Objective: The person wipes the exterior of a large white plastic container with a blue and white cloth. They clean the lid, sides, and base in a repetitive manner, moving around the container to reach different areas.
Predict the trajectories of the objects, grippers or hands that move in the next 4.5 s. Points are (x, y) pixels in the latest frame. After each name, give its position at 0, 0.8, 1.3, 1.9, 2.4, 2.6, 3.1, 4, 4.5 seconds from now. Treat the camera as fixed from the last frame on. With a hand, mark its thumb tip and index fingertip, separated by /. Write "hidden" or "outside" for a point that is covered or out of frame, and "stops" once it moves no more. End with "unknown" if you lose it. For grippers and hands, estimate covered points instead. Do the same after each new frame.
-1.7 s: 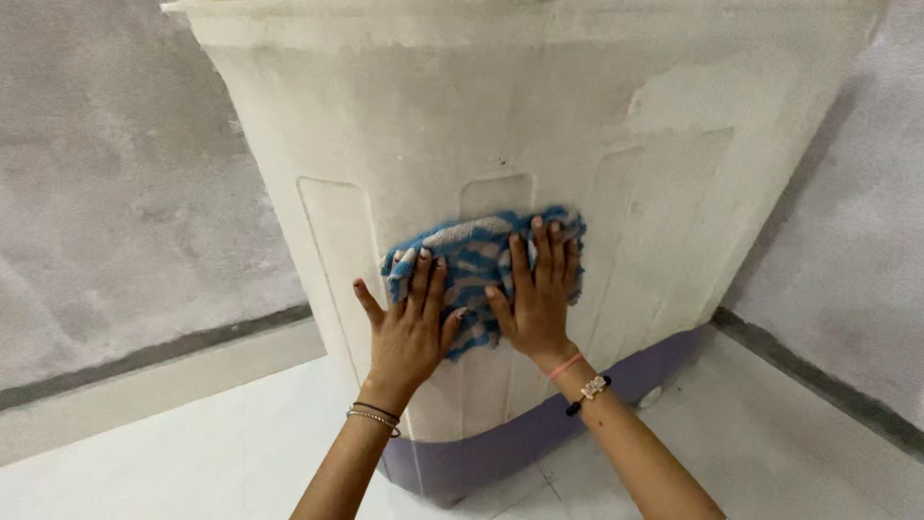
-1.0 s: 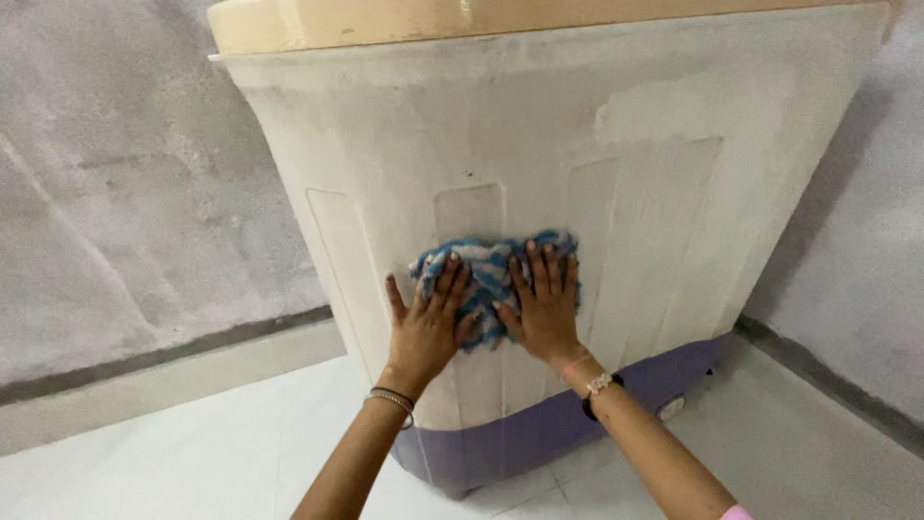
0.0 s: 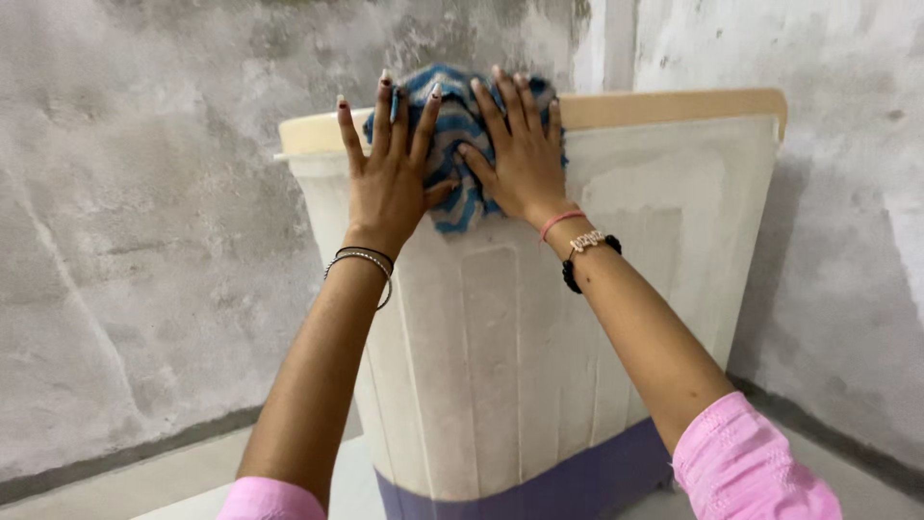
blue and white striped cloth: (459, 142) (455, 173) (453, 178) (448, 171) (443, 197) (443, 196) (450, 275) (447, 281) (465, 384)
left hand: (457, 186)/(435, 92) (455, 203)/(439, 140) (455, 195)/(438, 140) (450, 195)/(432, 137) (445, 222)/(426, 170) (445, 215)/(424, 163) (449, 295)/(433, 249) (446, 308)/(432, 266) (462, 411)/(454, 378)
right hand: (462, 149)/(479, 83) (462, 193)/(457, 139) (458, 198)/(455, 142) (454, 191)/(450, 129) (453, 214)/(447, 162) (449, 211)/(444, 162) (456, 296)/(447, 250) (461, 297)/(456, 253) (474, 401)/(478, 362)

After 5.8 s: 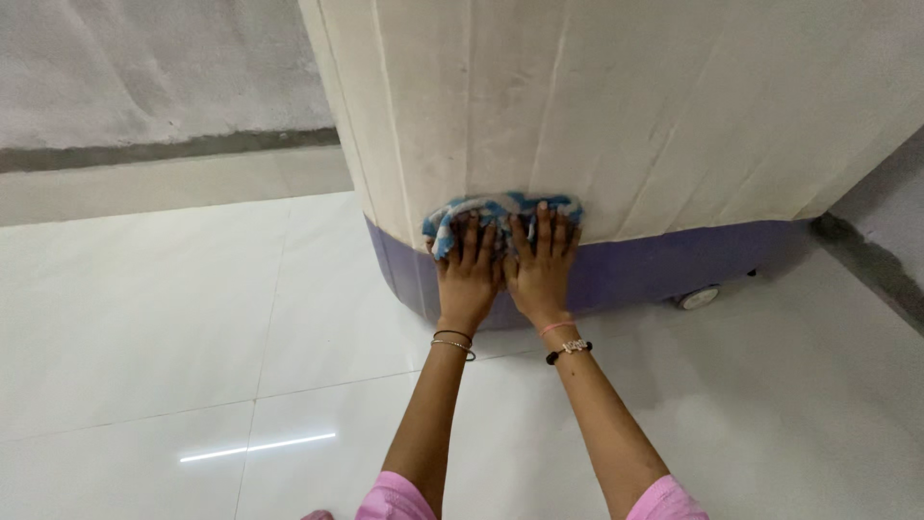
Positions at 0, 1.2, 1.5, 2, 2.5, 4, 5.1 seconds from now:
blue and white striped cloth: (502, 231) (503, 330) (500, 341) (509, 343) (517, 294) (619, 118) outside
left hand: (499, 260)/(489, 228) (486, 352)/(496, 324) (470, 361)/(489, 335) (481, 370)/(490, 344) (506, 329)/(505, 299) (601, 164)/(590, 106) outside
right hand: (506, 256)/(513, 220) (517, 349)/(518, 324) (517, 359)/(516, 342) (523, 359)/(529, 338) (519, 310)/(540, 278) (623, 151)/(658, 87) outside

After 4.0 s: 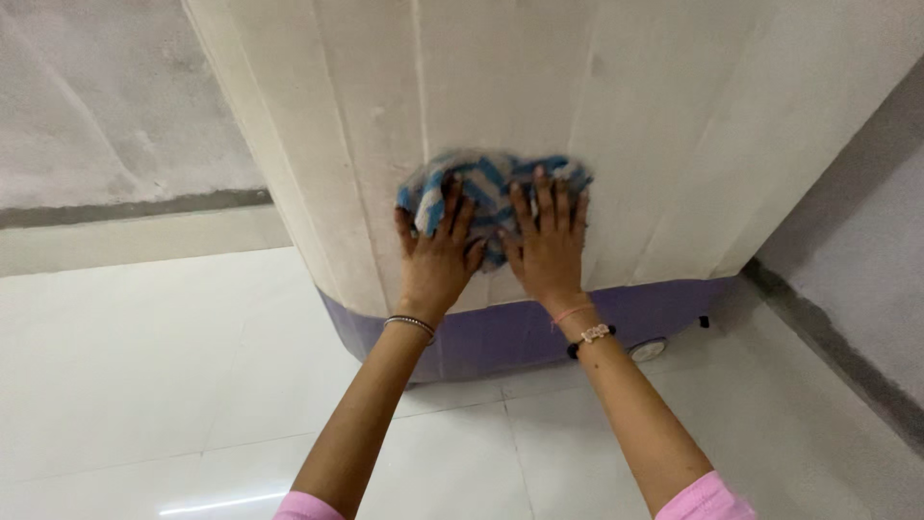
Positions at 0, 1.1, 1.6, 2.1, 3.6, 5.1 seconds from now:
blue and white striped cloth: (492, 202) (523, 7) outside outside outside (555, 19)
left hand: (485, 237)/(471, 192) (497, 46)/outside outside outside outside (538, 55)/outside
right hand: (498, 228)/(512, 180) (535, 45)/outside outside outside (533, 3)/outside (555, 43)/outside

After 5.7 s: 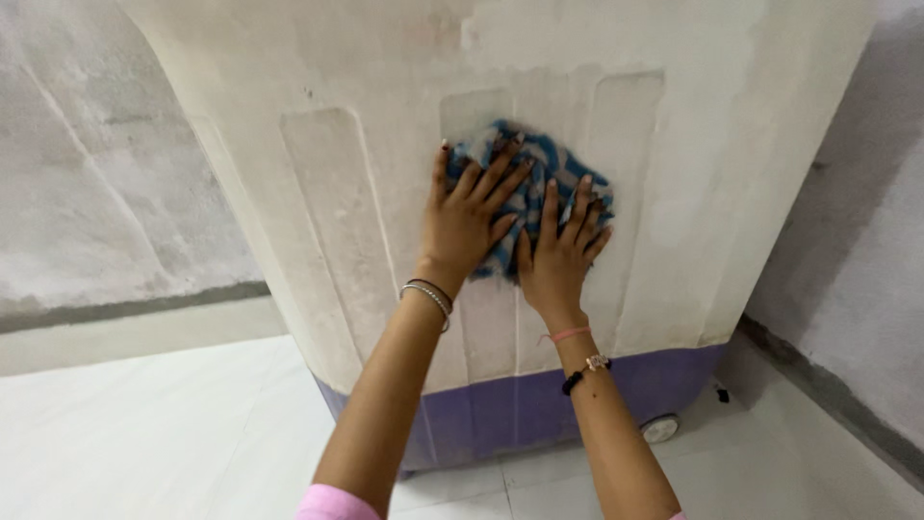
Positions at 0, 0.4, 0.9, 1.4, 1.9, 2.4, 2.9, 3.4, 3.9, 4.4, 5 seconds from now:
blue and white striped cloth: (524, 199) (509, 347) (508, 361) (509, 377) (509, 402) (508, 444) (503, 447) (491, 407) (443, 388) (503, 450) (533, 358)
left hand: (512, 219)/(521, 166) (499, 363)/(500, 327) (498, 380)/(495, 347) (495, 403)/(497, 370) (488, 419)/(496, 384) (477, 469)/(495, 432) (468, 474)/(490, 437) (478, 437)/(475, 407) (446, 409)/(432, 388) (478, 485)/(495, 451) (521, 397)/(523, 363)
right hand: (521, 232)/(554, 186) (515, 361)/(531, 327) (516, 373)/(524, 339) (517, 396)/(525, 363) (524, 421)/(525, 381) (538, 476)/(532, 434) (531, 475)/(530, 434) (494, 415)/(508, 389) (451, 404)/(462, 375) (502, 470)/(527, 441) (530, 368)/(563, 343)

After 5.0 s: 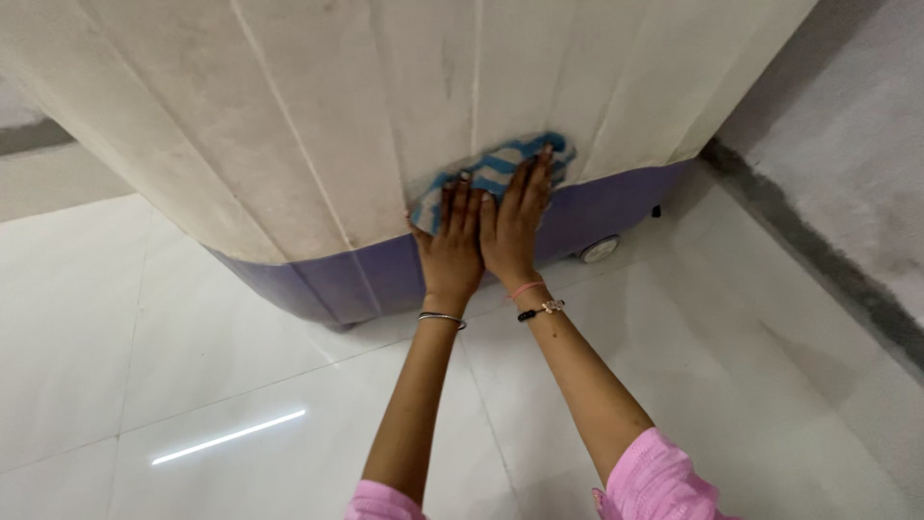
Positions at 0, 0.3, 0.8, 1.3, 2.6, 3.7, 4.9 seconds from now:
blue and white striped cloth: (488, 183) (501, 208) (541, 165) (583, 37) outside outside outside
left hand: (475, 230)/(475, 190) (466, 236)/(476, 189) (512, 202)/(512, 145) (537, 81)/(525, 3) outside unknown
right hand: (486, 196)/(527, 160) (503, 220)/(534, 175) (561, 182)/(570, 136) (600, 58)/outside unknown

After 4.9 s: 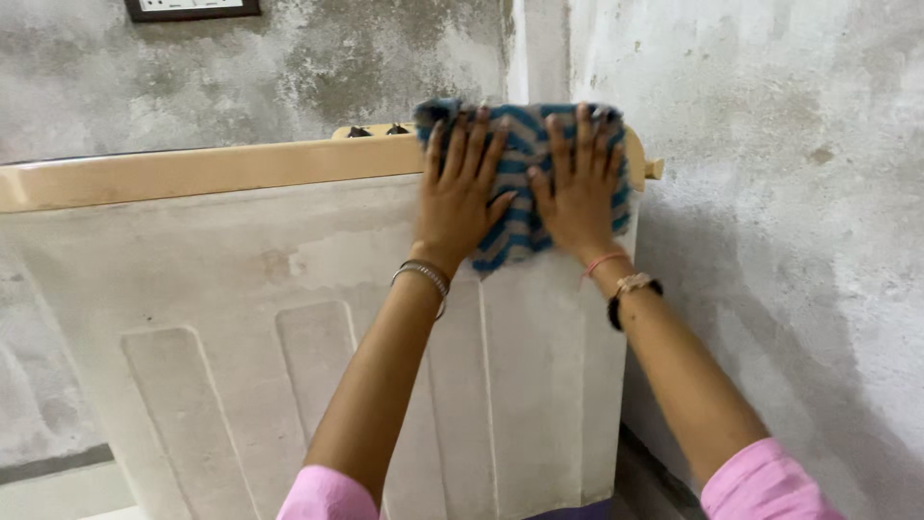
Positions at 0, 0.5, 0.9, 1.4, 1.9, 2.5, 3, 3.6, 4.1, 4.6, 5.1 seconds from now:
blue and white striped cloth: (521, 181) (475, 179) (544, 257) (576, 216) (596, 277) (575, 341) (563, 325) (563, 352) (553, 394) (546, 485) outside
left hand: (519, 192)/(499, 123) (466, 192)/(442, 123) (533, 280)/(528, 216) (569, 238)/(572, 171) (587, 289)/(593, 230) (562, 357)/(569, 297) (554, 344)/(553, 290) (552, 370)/(552, 319) (533, 411)/(533, 365) (525, 505)/(527, 466) outside
right hand: (529, 176)/(550, 123) (487, 176)/(500, 121) (541, 253)/(562, 206) (576, 209)/(609, 158) (597, 271)/(623, 229) (577, 339)/(611, 300) (566, 318)/(589, 281) (567, 342)/(596, 311) (559, 392)/(590, 356) (559, 491)/(575, 455) outside

